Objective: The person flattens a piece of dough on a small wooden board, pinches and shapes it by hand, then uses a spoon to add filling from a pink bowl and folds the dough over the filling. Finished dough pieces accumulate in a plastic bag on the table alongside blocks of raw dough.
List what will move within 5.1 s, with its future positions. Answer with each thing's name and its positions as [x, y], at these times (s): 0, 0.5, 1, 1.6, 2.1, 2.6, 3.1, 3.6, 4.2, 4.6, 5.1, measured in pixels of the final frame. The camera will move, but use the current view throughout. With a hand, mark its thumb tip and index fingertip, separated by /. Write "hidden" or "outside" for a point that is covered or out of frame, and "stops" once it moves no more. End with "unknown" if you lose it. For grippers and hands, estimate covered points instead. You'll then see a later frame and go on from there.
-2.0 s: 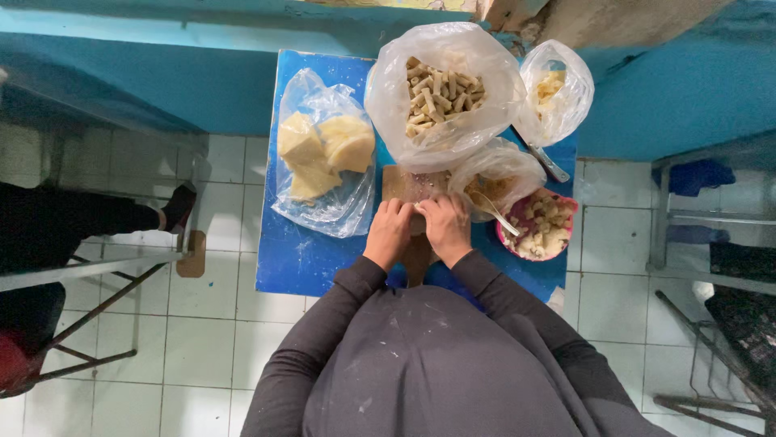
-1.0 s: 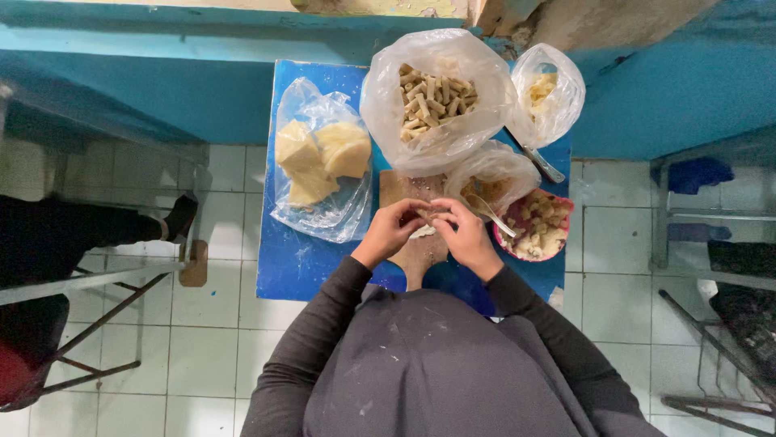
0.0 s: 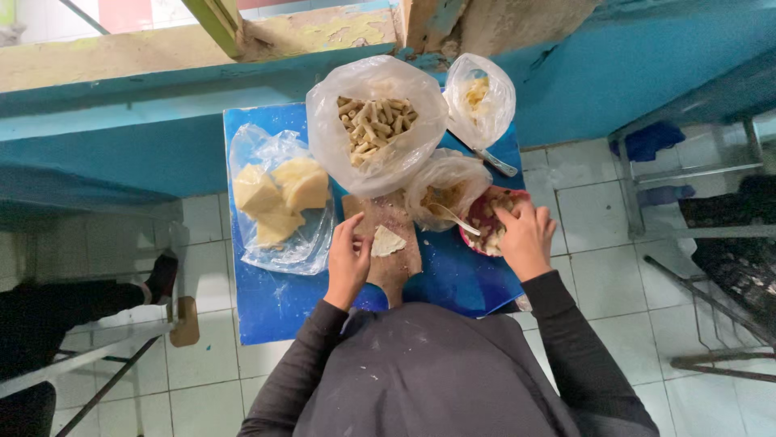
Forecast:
white plastic spoon: [455, 218] [455, 218] [455, 218] [455, 218] [455, 218] [455, 218] [455, 218] [455, 218] [449, 209] [447, 205] [462, 207]
left hand: [369, 237]/[361, 214] [364, 258]/[353, 237] [364, 266]/[354, 246] [369, 256]/[360, 246] [368, 258]/[360, 247] [369, 258]/[360, 248] [372, 256]/[363, 245] [372, 255]/[364, 245] [371, 257]/[365, 248] [371, 252]/[363, 250] [371, 250]/[366, 246]
right hand: [509, 230]/[496, 211] [486, 210]/[476, 189] [487, 211]/[477, 205] [401, 250]/[378, 234] [400, 248]/[374, 225] [419, 254]/[407, 225] [466, 283]/[481, 245] [486, 284]/[481, 252] [459, 214]/[463, 201] [453, 205]/[450, 187] [479, 211]/[485, 192]

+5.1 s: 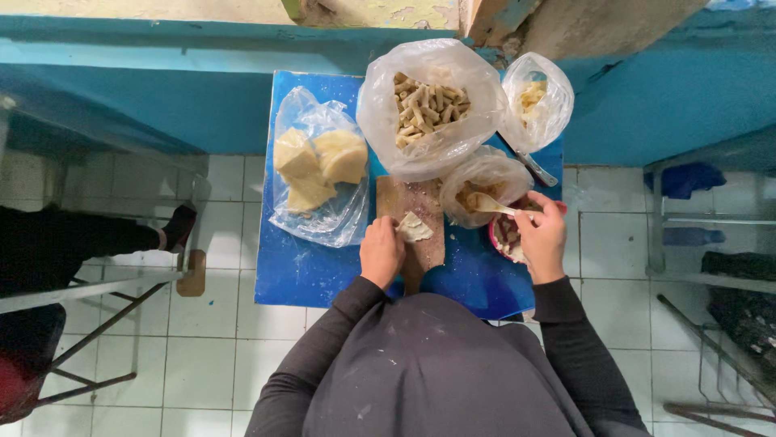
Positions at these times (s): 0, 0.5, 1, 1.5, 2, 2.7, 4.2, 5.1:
white plastic spoon: [497, 208] [439, 221] [426, 226] [494, 210] [498, 204] [492, 201] stops
left hand: [400, 233]/[396, 228] [396, 229]/[393, 227] [396, 227]/[393, 223] [398, 227]/[397, 219] [403, 226]/[400, 218] [411, 230]/[410, 215] [410, 226]/[407, 223] [407, 220]/[401, 218]
right hand: [517, 213]/[527, 195] [462, 225]/[467, 206] [444, 241]/[436, 222] [516, 217]/[523, 198] [467, 229]/[456, 211] [426, 229]/[429, 228] [412, 223]/[416, 223] [405, 216]/[407, 216]

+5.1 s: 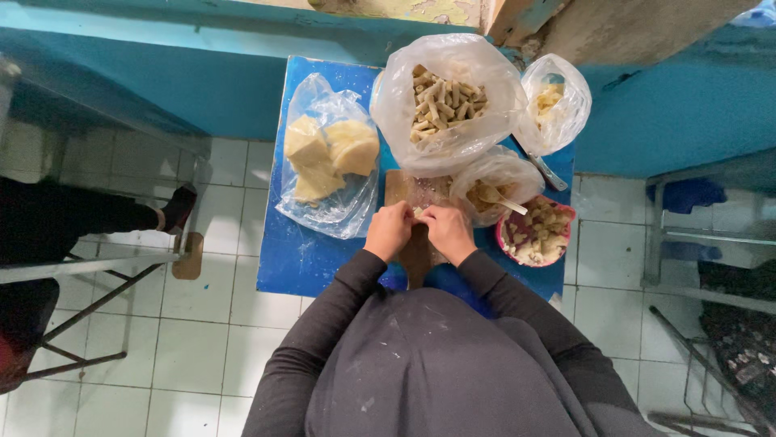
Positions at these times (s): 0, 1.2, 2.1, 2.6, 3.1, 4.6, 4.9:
thin pale triangular dough wrapper: [418, 215] [416, 213] [413, 209] [416, 205] [411, 216] [402, 218] [421, 224]
left hand: [417, 215]/[411, 213] [416, 211]/[413, 208] [408, 214]/[411, 201] [359, 259]/[359, 249] [330, 231]/[346, 237] [413, 222]/[406, 205] [417, 224]/[417, 200]
right hand: [416, 211]/[417, 211] [416, 209]/[414, 206] [423, 221]/[416, 194] [415, 204]/[418, 197] [416, 217]/[411, 212] [437, 240]/[452, 229] [433, 249]/[447, 237]

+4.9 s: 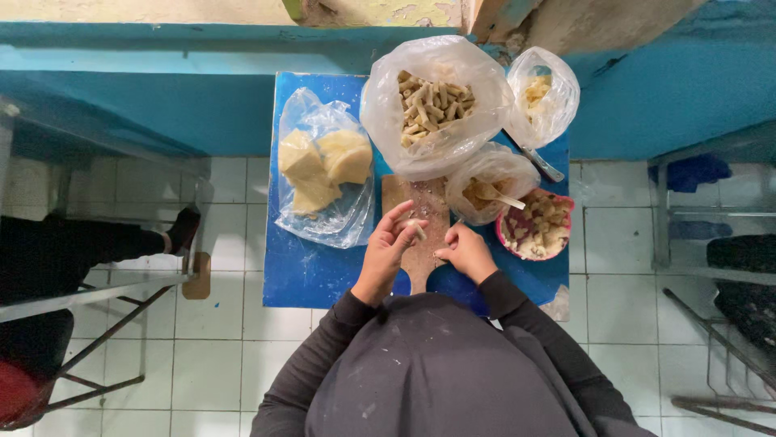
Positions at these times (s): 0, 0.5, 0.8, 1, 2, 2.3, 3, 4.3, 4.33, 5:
thin pale triangular dough wrapper: [417, 228] [417, 216] [424, 205] [423, 137] hidden hidden hidden hidden hidden hidden
left hand: [413, 229]/[412, 204] [422, 220]/[421, 196] [433, 209]/[431, 182] [427, 155]/[412, 120] [316, 209]/[304, 223] [320, 209]/[316, 188] [306, 192]/[294, 190] [416, 226]/[411, 210] [416, 226]/[411, 209] [407, 238]/[408, 217]
right hand: [433, 251]/[446, 238] [445, 246]/[445, 237] [451, 253]/[454, 244] [450, 255]/[453, 247] [443, 251]/[446, 241] [448, 254]/[449, 244] [452, 256]/[453, 246] [443, 232]/[443, 215] [448, 232]/[449, 216] [530, 220]/[518, 202]

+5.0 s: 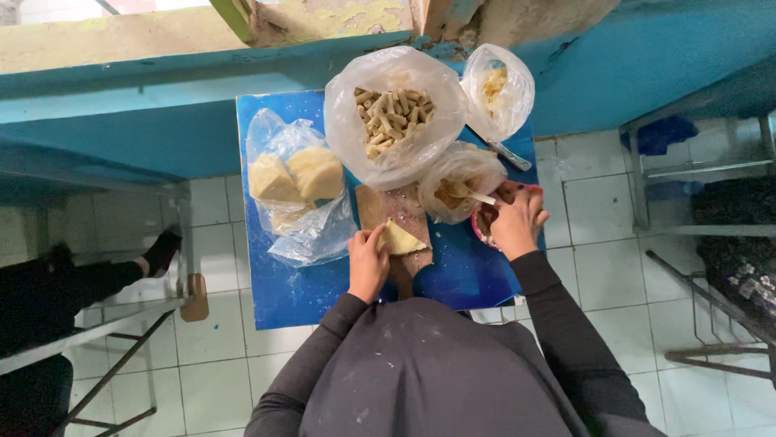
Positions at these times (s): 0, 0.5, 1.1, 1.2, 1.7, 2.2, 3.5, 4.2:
yellow triangular stack of dough wrappers: [401, 239] [400, 240] [398, 241] [398, 242] [391, 242] [385, 241] [388, 242] [394, 241]
left hand: [386, 247]/[384, 228] [383, 247]/[382, 226] [382, 247]/[380, 227] [381, 248]/[379, 227] [373, 246]/[372, 236] stops
right hand: [501, 215]/[488, 199] [493, 218]/[479, 204] [485, 223]/[473, 214] [486, 225]/[473, 218] [421, 247]/[398, 231] [407, 240]/[387, 219] [419, 258]/[394, 236] [464, 195]/[467, 192]

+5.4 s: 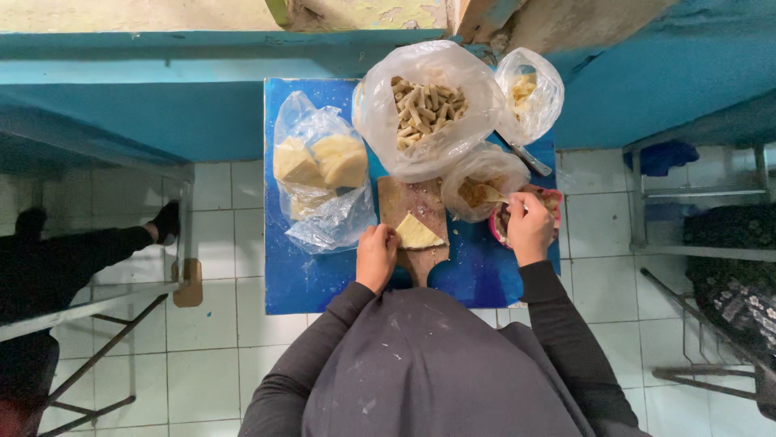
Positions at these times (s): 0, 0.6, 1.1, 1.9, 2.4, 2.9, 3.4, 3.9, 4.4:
white plastic spoon: [497, 198] [481, 206] [429, 232] [457, 220] [479, 192] [487, 194] stops
left hand: [395, 238]/[392, 235] [397, 239]/[393, 232] [398, 240]/[395, 236] [396, 238]/[394, 237] [396, 237]/[393, 231] [397, 244]/[397, 241] [397, 235]/[395, 226] [396, 240]/[392, 239] [406, 237]/[408, 231]
right hand: [513, 195]/[512, 195] [503, 206]/[498, 206] [446, 240]/[444, 236] [480, 221]/[477, 220] [474, 219]/[481, 201] [432, 239]/[438, 237] [431, 236]/[435, 227] stops

